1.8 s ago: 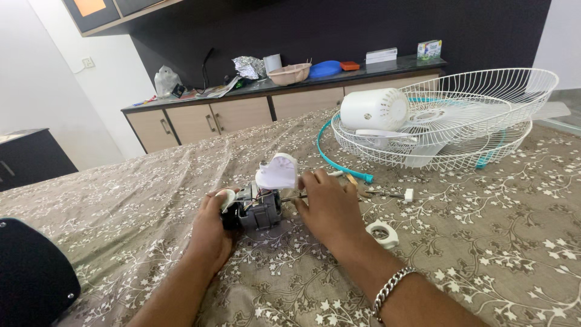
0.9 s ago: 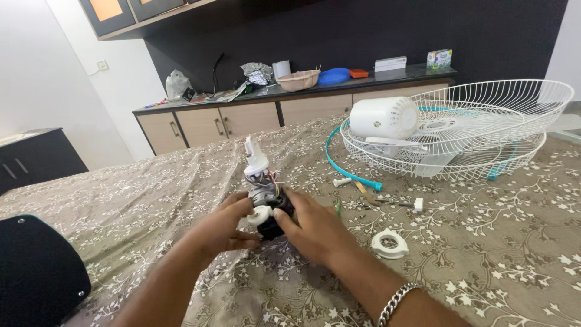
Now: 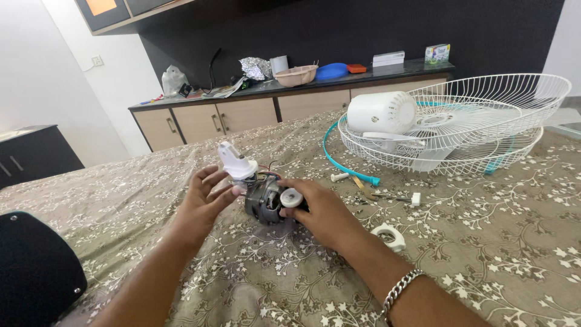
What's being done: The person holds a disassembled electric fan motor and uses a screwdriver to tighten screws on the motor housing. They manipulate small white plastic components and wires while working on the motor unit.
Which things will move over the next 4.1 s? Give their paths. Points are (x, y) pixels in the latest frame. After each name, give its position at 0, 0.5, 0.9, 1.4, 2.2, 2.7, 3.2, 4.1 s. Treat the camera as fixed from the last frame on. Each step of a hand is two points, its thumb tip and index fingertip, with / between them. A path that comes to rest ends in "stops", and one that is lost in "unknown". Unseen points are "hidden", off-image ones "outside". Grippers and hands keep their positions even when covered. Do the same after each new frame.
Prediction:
fan motor with white bracket: (265, 197) (265, 197) (266, 197) (254, 205) (257, 200) stops
flat metal link strip: (360, 184) (360, 184) (360, 184) (360, 184) (360, 181) (355, 187) (329, 153) (298, 194)
left hand: (237, 189)/(218, 166) (229, 174)/(223, 166) (266, 223)/(227, 177) (276, 236)/(250, 187) (279, 230)/(245, 177) (276, 229)/(245, 180) (277, 226)/(245, 181) (277, 215)/(249, 181)
right hand: (283, 215)/(282, 184) (293, 210)/(296, 171) (290, 216)/(300, 181) (290, 207)/(282, 176) (362, 191)/(366, 184) (365, 194)/(368, 189) (323, 160)/(324, 167) (289, 199)/(291, 175)

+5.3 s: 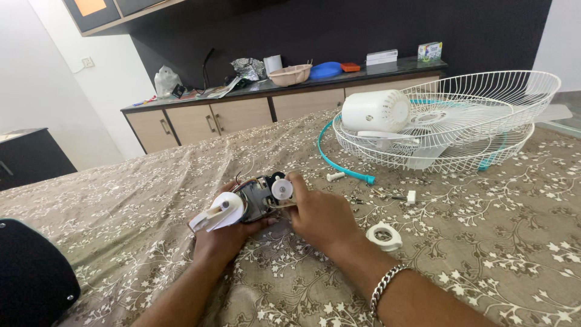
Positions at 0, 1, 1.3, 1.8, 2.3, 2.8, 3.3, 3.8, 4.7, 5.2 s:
fan motor with white bracket: (252, 199) (255, 199) (254, 199) (258, 200) (247, 188) (254, 191) (250, 189) (252, 193) (240, 192) (249, 191)
flat metal link strip: (283, 206) (282, 206) (283, 204) (308, 160) (273, 184) (269, 193) (269, 198) (267, 201) (293, 200) (295, 202)
left hand: (273, 226)/(238, 183) (273, 225)/(238, 182) (277, 225)/(239, 180) (278, 230)/(242, 178) (264, 209)/(226, 186) (245, 207)/(209, 178) (214, 172)/(178, 156) (248, 176)/(236, 162) (260, 218)/(213, 195) (263, 219)/(239, 191)
right hand: (291, 207)/(294, 175) (295, 208)/(295, 178) (284, 208)/(295, 178) (309, 171)/(298, 159) (286, 195)/(283, 179) (291, 189)/(291, 185) (293, 183)/(291, 181) (290, 184)/(287, 184) (299, 180)/(290, 187) (294, 186)/(284, 186)

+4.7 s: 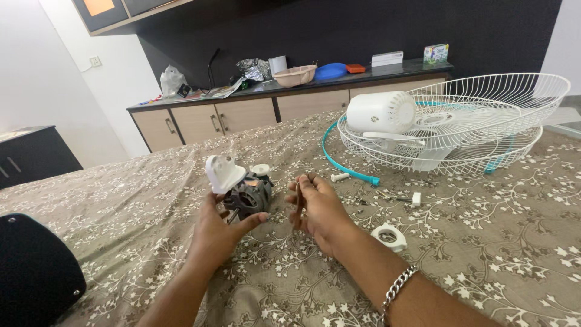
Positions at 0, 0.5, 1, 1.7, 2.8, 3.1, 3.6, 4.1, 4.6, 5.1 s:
fan motor with white bracket: (245, 192) (254, 190) (259, 203) (257, 196) (259, 197) (255, 197) (255, 197) (260, 194) (261, 191) (257, 189)
flat metal link strip: (299, 200) (300, 203) (283, 208) (272, 198) (277, 200) (275, 196) (276, 197) (274, 214) (275, 214) (273, 205)
left hand: (265, 218)/(218, 194) (268, 218)/(244, 190) (248, 230)/(253, 181) (263, 221)/(252, 190) (274, 217)/(247, 181) (270, 214)/(245, 183) (268, 214)/(246, 181) (272, 210)/(248, 180) (270, 210)/(245, 183) (261, 194)/(248, 196)
right hand: (304, 180)/(295, 187) (299, 187)/(289, 187) (293, 182)/(288, 183) (288, 189)/(287, 192) (286, 195)/(287, 190) (286, 198)/(287, 187) (290, 198)/(285, 187) (286, 198)/(299, 185) (271, 215)/(288, 201) (280, 192)/(275, 190)

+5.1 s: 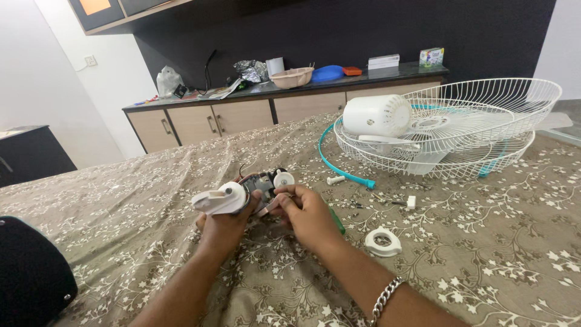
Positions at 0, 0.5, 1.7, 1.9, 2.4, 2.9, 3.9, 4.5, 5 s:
flat metal link strip: (270, 207) (268, 200) (273, 195) (274, 194) (277, 194) (279, 195) (276, 189) stops
left hand: (258, 196)/(245, 197) (264, 204)/(248, 185) (268, 206)/(243, 180) (269, 207)/(244, 182) (271, 208)/(244, 180) (277, 210)/(246, 181) (276, 204)/(242, 178) stops
right hand: (277, 195)/(272, 192) (276, 200)/(274, 195) (288, 193)/(278, 188) (287, 195)/(279, 187) (292, 192)/(285, 188) (342, 176)/(342, 172) (367, 190)/(367, 186) (355, 194)/(347, 188) (371, 183)/(368, 181)

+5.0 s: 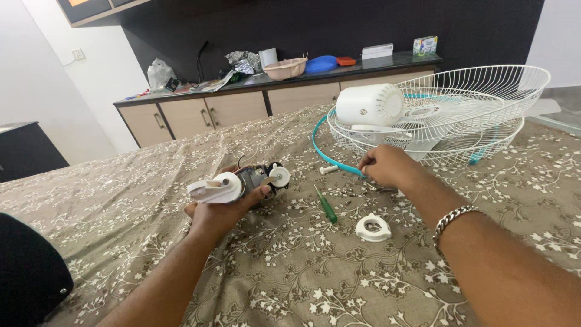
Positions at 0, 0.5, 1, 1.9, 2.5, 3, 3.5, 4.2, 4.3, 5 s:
green screwdriver: (327, 206) (327, 206) (327, 206) hidden hidden hidden hidden hidden hidden (321, 195)
small metal screw: (365, 186) (354, 181) (342, 169) (284, 179) (281, 180) (278, 180) (276, 180) (278, 181) stops
right hand: (364, 173)/(361, 171) (356, 182)/(354, 178) (343, 173)/(343, 173) (291, 177)/(285, 176) (280, 179)/(280, 181) (279, 183)/(283, 182) (277, 185)/(278, 179) (283, 180)/(293, 180) (296, 166)/(303, 170) (314, 185)/(319, 184)

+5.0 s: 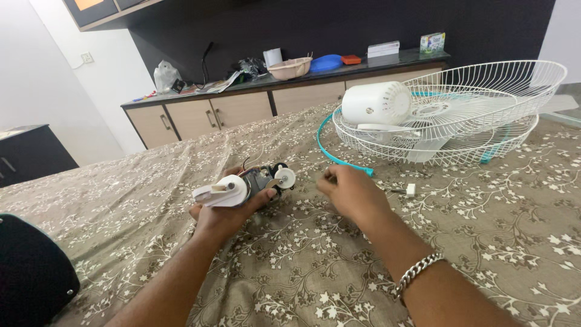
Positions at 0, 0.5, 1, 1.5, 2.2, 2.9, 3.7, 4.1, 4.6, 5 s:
green screwdriver: (325, 194) (311, 152) (298, 168) (297, 170) (295, 171) hidden hidden hidden hidden hidden
right hand: (317, 184)/(323, 183) (302, 151)/(304, 152) (289, 173)/(297, 160) (290, 178)/(294, 166) (286, 179)/(291, 167) (275, 183)/(261, 160) (271, 184)/(259, 163) (271, 190)/(255, 163) (274, 180)/(261, 164) (287, 177)/(267, 151)

